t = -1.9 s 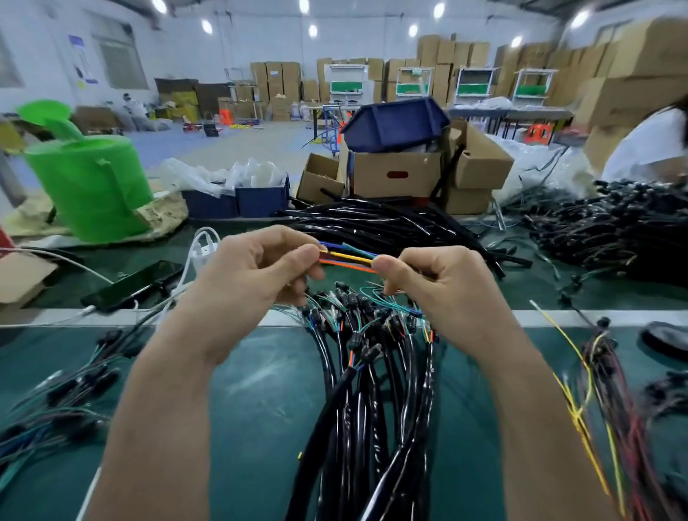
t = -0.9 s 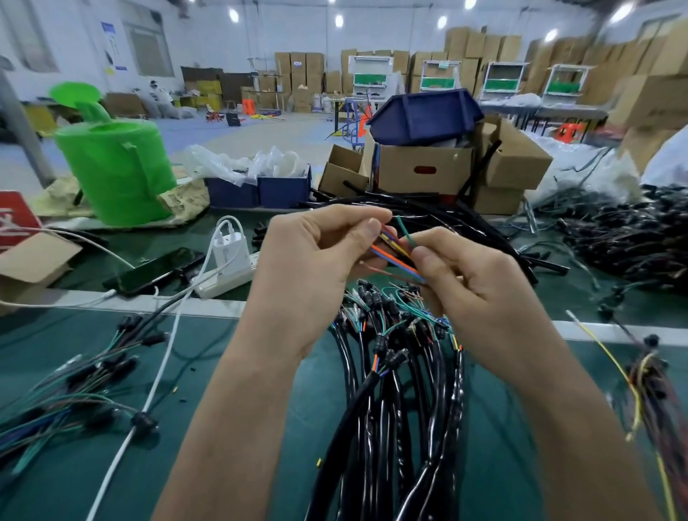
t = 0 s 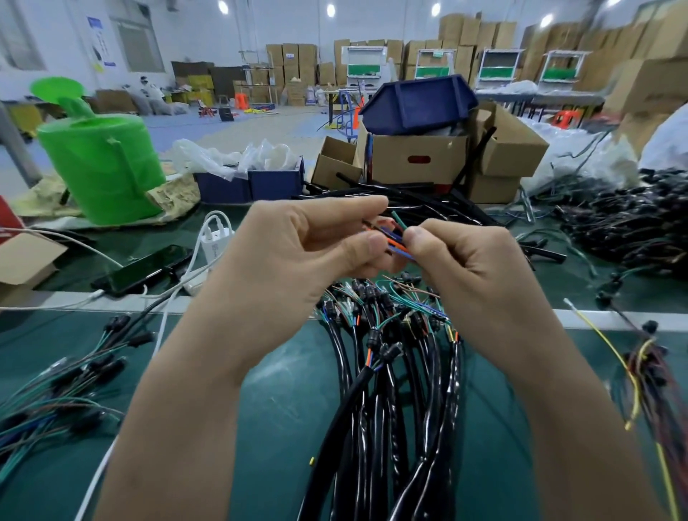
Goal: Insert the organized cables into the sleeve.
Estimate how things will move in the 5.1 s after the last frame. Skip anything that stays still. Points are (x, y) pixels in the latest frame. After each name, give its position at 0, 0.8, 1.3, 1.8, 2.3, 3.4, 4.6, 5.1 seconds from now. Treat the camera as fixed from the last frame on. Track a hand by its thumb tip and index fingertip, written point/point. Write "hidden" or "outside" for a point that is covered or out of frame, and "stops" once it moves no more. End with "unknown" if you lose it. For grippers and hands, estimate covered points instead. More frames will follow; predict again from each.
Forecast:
multicolored wire bundle: (394, 243) (387, 241) (375, 273) (386, 288) (382, 287) (528, 277) (478, 292) (499, 281)
left hand: (387, 250)/(397, 200) (371, 236)/(392, 222) (368, 267)/(386, 254) (381, 286)/(392, 284) (372, 284)/(384, 275) (446, 248)/(441, 249) unknown
right hand: (408, 225)/(408, 284) (392, 247)/(377, 271) (382, 272)/(376, 294) (379, 286)/(387, 314) (381, 288)/(377, 293) (524, 276)/(526, 260) (483, 292)/(474, 301) (506, 279)/(496, 289)

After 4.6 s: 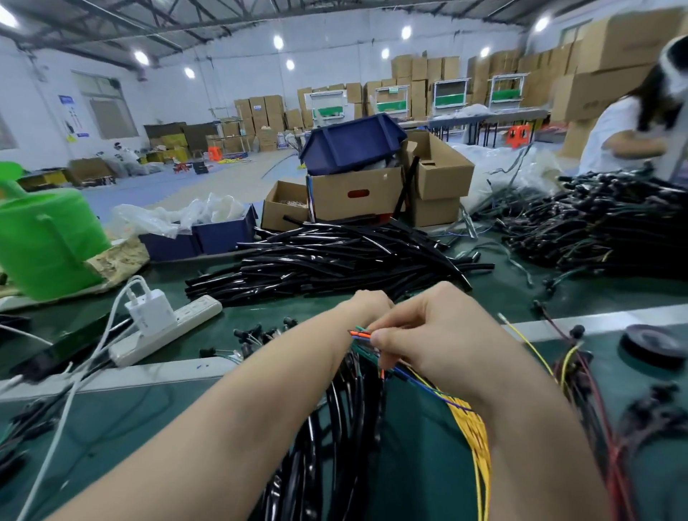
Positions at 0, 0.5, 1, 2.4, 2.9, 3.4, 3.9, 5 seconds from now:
multicolored wire bundle: (363, 336) (374, 324) (325, 309) (306, 333) (296, 349) (301, 367) hidden (263, 320)
black cable sleeve: hidden hidden (139, 462) (255, 343) (258, 351) (268, 366) (312, 363) (224, 330)
right hand: (369, 335)/(359, 347) (382, 321)/(371, 333) (337, 323)/(315, 301) (316, 333)/(283, 342) (293, 348)/(277, 347) (299, 376)/(307, 359) (316, 328)/(277, 336) (259, 267)/(253, 284)

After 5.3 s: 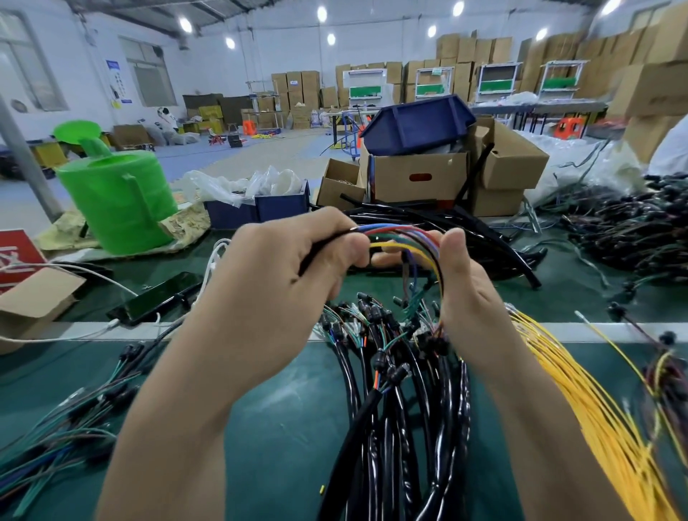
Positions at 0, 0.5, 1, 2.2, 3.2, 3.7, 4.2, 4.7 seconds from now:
multicolored wire bundle: (406, 238) (419, 282) hidden (417, 299) (445, 276) (418, 296) (411, 307) (409, 309)
black cable sleeve: (314, 252) (328, 297) (390, 296) (414, 293) (384, 262) (376, 292) (386, 298) (391, 302)
left hand: (366, 236)/(368, 266) (399, 295)/(415, 301) (393, 293)/(377, 340) (396, 278)/(365, 343) (395, 279)/(359, 330) (389, 294)/(357, 334) (406, 312)/(367, 355) (425, 311)/(397, 345)
right hand: (448, 226)/(373, 255) (437, 237)/(482, 294) (399, 250)/(394, 278) (417, 244)/(454, 331) (497, 206)/(446, 251) (395, 305)/(415, 290) (402, 312)/(411, 307) (397, 333)/(402, 323)

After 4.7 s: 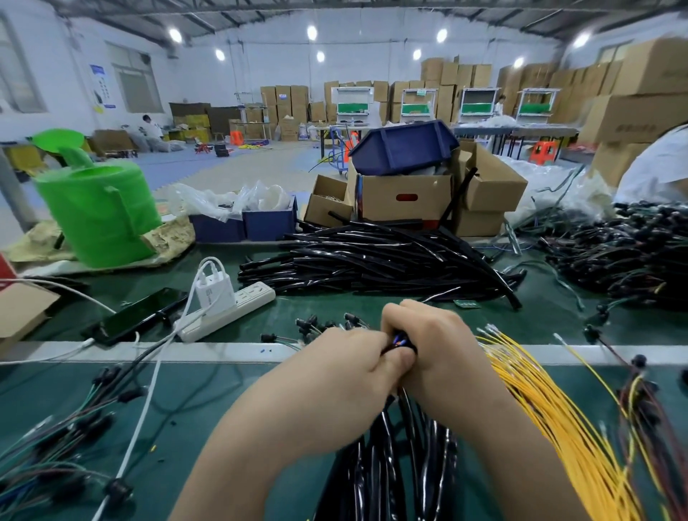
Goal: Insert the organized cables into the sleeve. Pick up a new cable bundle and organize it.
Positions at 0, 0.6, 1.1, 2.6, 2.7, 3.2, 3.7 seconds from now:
black cable sleeve: (387, 348) (376, 341) (271, 518) (325, 513) (331, 511) outside outside
green and blue wire bundle: hidden hidden hidden outside outside (249, 415) (261, 456)
left hand: (416, 343)/(388, 377) (216, 439)/(257, 447) outside outside outside (226, 399)/(273, 397) (219, 472)/(248, 461)
right hand: (388, 365)/(394, 356) (498, 315)/(513, 313) (369, 300)/(378, 296) (394, 431)/(393, 439) (396, 433)/(394, 440) (358, 464)/(348, 479) (447, 381)/(456, 373)

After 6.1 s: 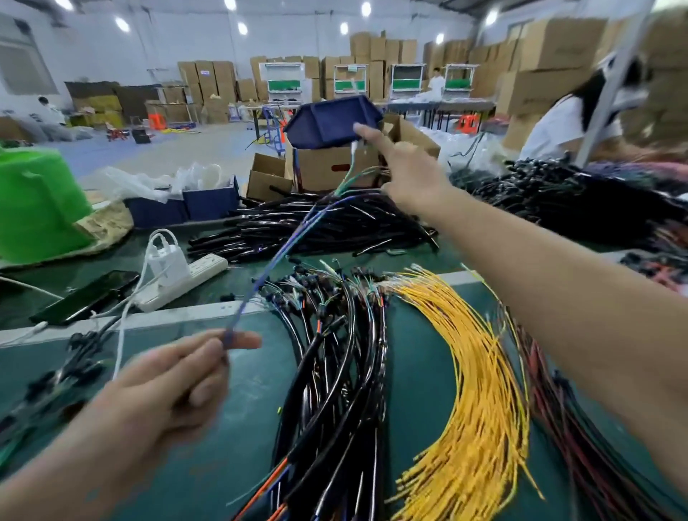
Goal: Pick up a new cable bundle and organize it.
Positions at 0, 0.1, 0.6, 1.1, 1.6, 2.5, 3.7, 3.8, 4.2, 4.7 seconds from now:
green and blue wire bundle: (282, 256) (354, 289) (356, 321) (346, 326) (352, 332) (355, 338) (360, 340) (360, 345) (355, 346) (367, 349)
yellow wire: hidden hidden (457, 360) (502, 286) (409, 333) (354, 319) (364, 321) (363, 326) (354, 323) (372, 329)
red and black wire: hidden hidden hidden hidden hidden (524, 338) (507, 266) (484, 211) (427, 283) (390, 296)
left hand: (236, 345)/(266, 336) (322, 357)/(350, 351) (349, 361)/(374, 356) (351, 360)/(361, 370) (355, 366)/(368, 375) (360, 372)/(369, 368) (365, 371)/(383, 374) (366, 372)/(382, 373) (363, 373)/(379, 378) (370, 385)/(395, 376)
right hand: (388, 183)/(360, 132) (389, 225)/(388, 174) (451, 353)/(457, 342) (459, 259)/(461, 268) (407, 293)/(402, 295) (504, 306)/(526, 313) (507, 199)/(505, 203) (509, 154)/(500, 161) (433, 196)/(427, 202) (403, 227)/(394, 234)

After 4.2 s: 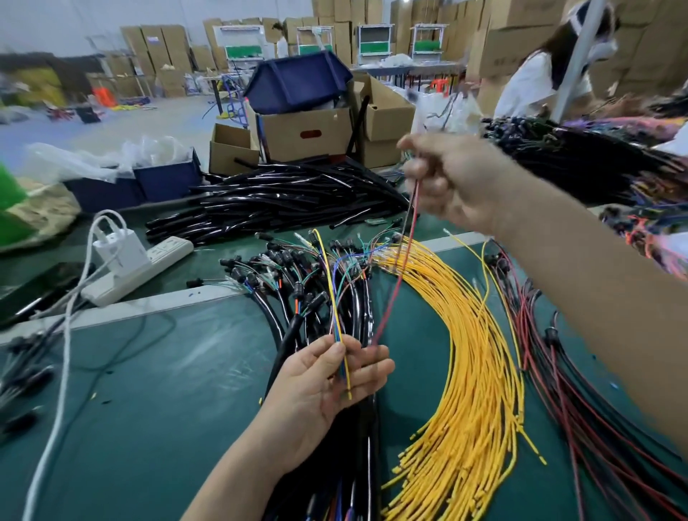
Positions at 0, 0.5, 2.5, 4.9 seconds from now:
green and blue wire bundle: (334, 317) (348, 319) (336, 314) (342, 316)
yellow wire: (331, 292) (352, 297) (343, 290) (349, 291)
red and black wire: (409, 242) (369, 259) (355, 277) (364, 272)
orange and blue wire bundle: hidden hidden (686, 276) (396, 189)
left hand: (345, 345)/(362, 348) (354, 356)/(380, 344) (341, 359)/(384, 334) (354, 356)/(371, 357)
right hand: (411, 140)/(404, 148) (378, 183)/(369, 191) (612, 230)/(602, 237) (547, 76)/(548, 81)

